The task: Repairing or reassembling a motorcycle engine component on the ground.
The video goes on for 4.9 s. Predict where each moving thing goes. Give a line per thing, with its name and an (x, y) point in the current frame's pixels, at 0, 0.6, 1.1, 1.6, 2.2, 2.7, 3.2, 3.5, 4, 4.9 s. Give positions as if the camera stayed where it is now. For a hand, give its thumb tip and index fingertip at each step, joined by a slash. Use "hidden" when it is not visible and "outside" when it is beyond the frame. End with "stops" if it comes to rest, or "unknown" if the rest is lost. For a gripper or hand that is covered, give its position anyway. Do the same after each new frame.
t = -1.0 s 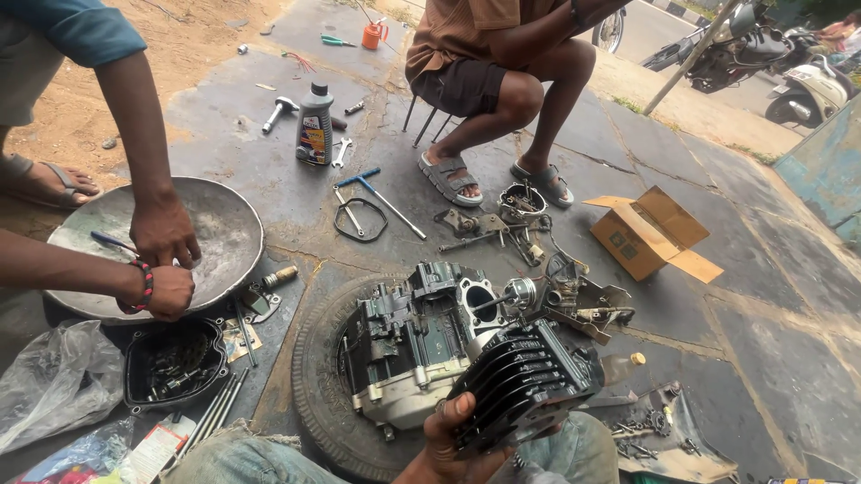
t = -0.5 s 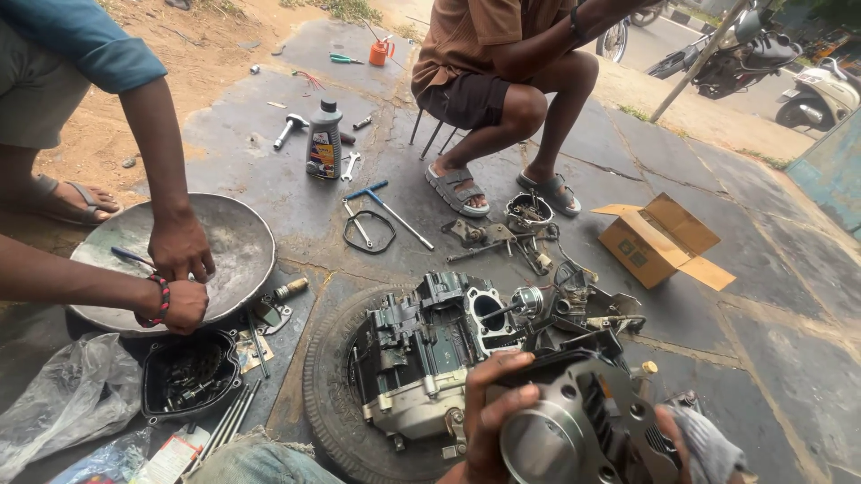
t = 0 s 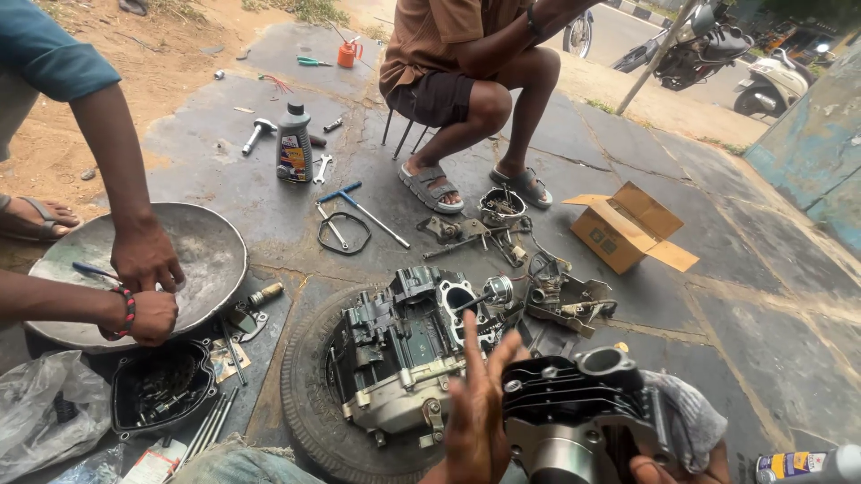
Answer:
black finned engine cylinder block: (581, 410) (513, 377) (452, 324) (432, 328) (449, 346) (456, 351) (517, 401) outside outside outside
pale grey striped rag: (687, 417) (564, 304) (501, 395) (469, 440) (443, 461) (411, 473) outside outside stops
left hand: (477, 360)/(511, 330) (445, 368)/(522, 346) (407, 340)/(445, 315) (394, 354)/(421, 325) (410, 372)/(410, 300) (424, 389)/(413, 295) (495, 415)/(465, 360) outside/(561, 474) outside outside
right hand: (630, 446)/(661, 389) (581, 396)/(592, 284) unknown

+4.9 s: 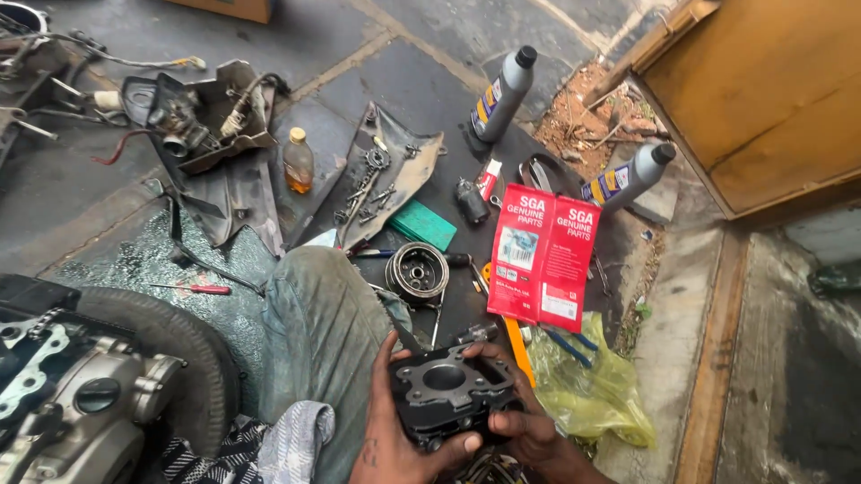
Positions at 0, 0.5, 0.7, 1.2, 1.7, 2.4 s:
black finned engine cylinder block: (451, 391) (555, 354) (564, 362) (559, 368) (536, 362) hidden
pale grey striped rag: (296, 442) (296, 442) (296, 442) (296, 442) (302, 414) hidden
left hand: (473, 438)/(387, 332) (430, 376)/(417, 338) (425, 371)/(418, 340) (420, 372)/(417, 341) (331, 448)/(336, 368) (399, 439)/(394, 419)
right hand: (499, 423)/(468, 352) (562, 340)/(581, 333) (565, 348)/(594, 342) (539, 360)/(587, 350) (559, 297)/(548, 294) (353, 251)/(334, 265)

